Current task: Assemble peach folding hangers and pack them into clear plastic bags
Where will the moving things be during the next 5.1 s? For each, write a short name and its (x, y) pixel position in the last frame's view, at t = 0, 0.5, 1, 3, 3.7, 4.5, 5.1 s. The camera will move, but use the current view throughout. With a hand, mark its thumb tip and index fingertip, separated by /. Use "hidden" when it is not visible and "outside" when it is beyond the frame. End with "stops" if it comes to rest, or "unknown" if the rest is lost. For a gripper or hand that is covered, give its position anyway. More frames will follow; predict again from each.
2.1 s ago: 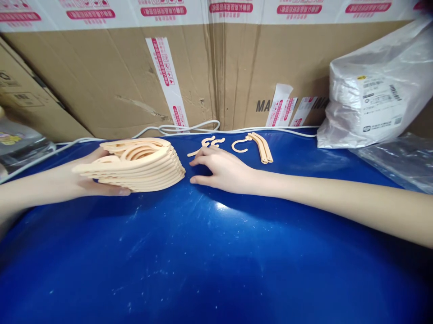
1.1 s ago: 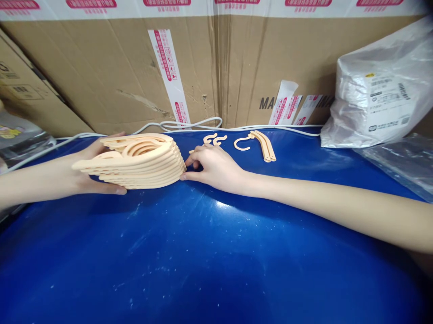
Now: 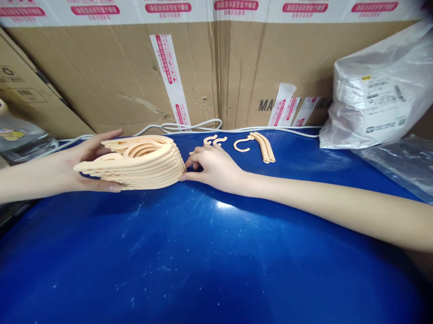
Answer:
peach hanger hook: (240, 143) (240, 143) (240, 143) (240, 143) (245, 141) (232, 166) (226, 195)
peach hanger arm: (263, 148) (263, 148) (263, 148) (263, 148) (269, 143) (263, 166) (259, 191)
peach hanger arm: (269, 147) (269, 147) (269, 147) (269, 147) (274, 140) (264, 161) (261, 184)
small peach hanger clip: (219, 141) (219, 141) (219, 141) (219, 141) (225, 139) (231, 140) (242, 174)
small peach hanger clip: (208, 140) (208, 140) (208, 140) (208, 140) (211, 139) (221, 141) (242, 168)
right hand: (179, 177)/(187, 171) (179, 177)/(187, 171) (180, 177)/(187, 171) (247, 169)/(239, 162) (264, 149)/(275, 145) (284, 172)/(273, 165) (277, 193)/(271, 192)

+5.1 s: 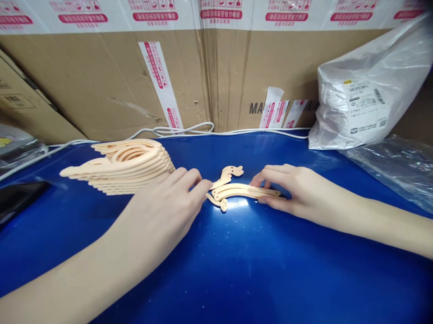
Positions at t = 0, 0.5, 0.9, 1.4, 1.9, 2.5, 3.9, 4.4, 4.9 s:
peach hanger hook: (211, 199) (211, 195) (210, 197) (204, 194) (200, 193) (199, 193) (239, 178) (247, 149) (245, 150)
left hand: (194, 195)/(204, 196) (215, 202)/(215, 180) (216, 206)/(217, 185) (218, 208)/(210, 176) (198, 205)/(203, 183) (189, 209)/(205, 195) (213, 199)/(230, 182) (222, 206)/(216, 202) (225, 208)/(218, 201)
right hand: (259, 196)/(253, 195) (251, 194)/(245, 185) (248, 201)/(234, 173) (246, 201)/(233, 176) (253, 196)/(239, 178) (254, 199)/(243, 184) (249, 198)/(246, 203) (252, 181)/(248, 173) (253, 183)/(248, 177)

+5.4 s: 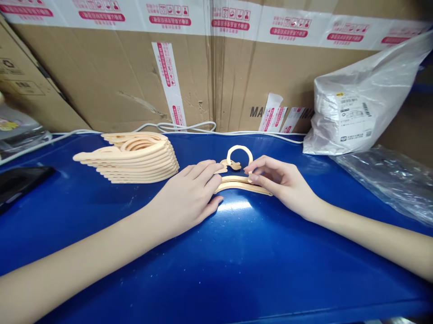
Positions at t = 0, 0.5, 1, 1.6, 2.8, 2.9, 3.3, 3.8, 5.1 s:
peach hanger hook: (244, 148) (240, 155) (252, 139) (253, 145) (256, 143) (254, 143) (264, 138) (249, 139) (241, 147)
peach hanger arm: (239, 186) (245, 200) (236, 198) (222, 169) (194, 182) (211, 178) (214, 178) (215, 178) (222, 183)
left hand: (222, 195)/(219, 185) (221, 193)/(223, 186) (224, 165)/(224, 160) (222, 170)/(227, 179) (210, 189)/(208, 194) (212, 183)/(213, 186) (219, 183)/(217, 181) (218, 183)/(218, 187) (221, 188)/(221, 186)
right hand: (249, 177)/(246, 173) (250, 184)/(242, 178) (238, 168)/(235, 157) (234, 172)/(234, 158) (235, 167)/(232, 164) (235, 167)/(235, 165) (239, 165)/(236, 163) (239, 163)/(239, 163) (236, 167)/(238, 177)

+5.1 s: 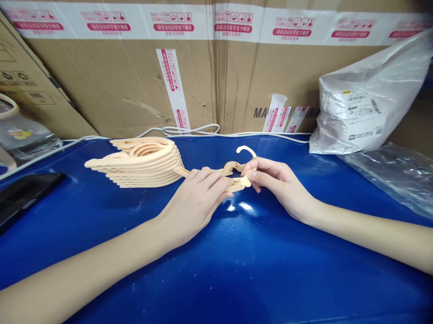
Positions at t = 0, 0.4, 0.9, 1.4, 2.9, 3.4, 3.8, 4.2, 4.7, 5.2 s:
peach hanger hook: (250, 150) (252, 151) (261, 148) (254, 149) (250, 152) (257, 149) (259, 148) (256, 152) (255, 153) (223, 136)
peach hanger arm: (231, 186) (231, 187) (227, 181) (228, 182) (228, 184) (228, 184) (229, 185) (229, 187) (230, 186) (212, 189)
peach hanger arm: (238, 181) (238, 181) (238, 181) (238, 181) (238, 181) (238, 181) (238, 181) (241, 181) (245, 182) (249, 182)
left hand: (232, 192)/(230, 189) (232, 192)/(232, 189) (229, 186)/(227, 187) (229, 186)/(228, 185) (229, 189)/(230, 187) (231, 189)/(228, 185) (231, 189)/(226, 189) (229, 190)/(228, 187) (230, 189)/(230, 182) (229, 186)/(232, 173)
right hand: (246, 171)/(249, 181) (247, 172)/(249, 181) (246, 170)/(245, 179) (244, 172)/(245, 181) (242, 173)/(241, 182) (244, 173)/(243, 181) (244, 172)/(242, 178) (243, 173)/(243, 182) (242, 175)/(243, 184) (243, 181)/(239, 180)

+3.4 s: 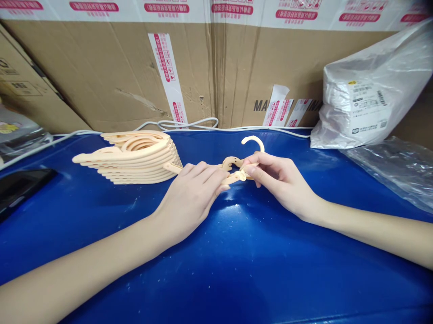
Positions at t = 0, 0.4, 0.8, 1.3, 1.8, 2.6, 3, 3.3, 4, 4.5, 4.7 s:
peach hanger hook: (258, 141) (261, 141) (257, 145) (256, 146) (221, 126) (217, 149) (215, 149) (215, 152) (218, 155) (219, 153) (222, 151)
peach hanger arm: (227, 180) (227, 181) (228, 182) (229, 182) (209, 185) (195, 212) (193, 210) (191, 207) (191, 215) stops
peach hanger arm: (238, 176) (238, 176) (241, 177) (246, 177) (249, 178) (238, 175) (243, 176) (238, 183) (237, 189) (235, 194) (235, 194)
left hand: (230, 185)/(226, 181) (230, 185)/(225, 185) (228, 186)/(226, 183) (229, 185)/(229, 178) (228, 181)/(232, 167) (223, 175)/(224, 169) (221, 175)/(224, 170) (219, 168)/(223, 173) (225, 180)/(225, 177) (227, 187)/(223, 186) (226, 186)/(223, 186)
right hand: (244, 168)/(243, 176) (244, 167)/(242, 173) (243, 168)/(243, 177) (242, 169)/(242, 180) (243, 177)/(239, 175) (246, 175)/(245, 181) (250, 174)/(240, 175) (237, 189)/(247, 195) (236, 194)/(238, 192) (235, 199)/(240, 200) (235, 200)/(243, 201)

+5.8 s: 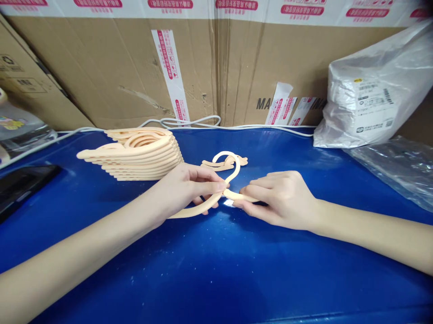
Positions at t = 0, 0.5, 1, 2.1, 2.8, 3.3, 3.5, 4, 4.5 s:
peach hanger hook: (233, 156) (215, 149) (211, 161) (251, 166) (262, 176) hidden hidden hidden hidden
peach hanger arm: (194, 212) (175, 192) (185, 194) (256, 197) (262, 188) (255, 186) (252, 186) (245, 188) (245, 172)
peach hanger arm: (244, 198) (242, 184) (245, 163) (256, 160) (256, 170) (253, 171) (251, 171) (244, 176) (250, 160)
left hand: (227, 189)/(228, 193) (227, 187)/(209, 203) (223, 196)/(214, 200) (234, 193)/(238, 189) (224, 181)/(216, 181) (221, 176)/(220, 178) (218, 176)/(223, 172) (218, 177)/(223, 170) (216, 173)/(222, 172)
right hand: (237, 202)/(253, 204) (239, 188)/(247, 190) (239, 178)/(243, 168) (271, 168)/(258, 163) (286, 168)/(269, 171) (264, 171)/(268, 175) (250, 191)/(260, 185) (250, 189)/(250, 189) (252, 177)/(251, 177)

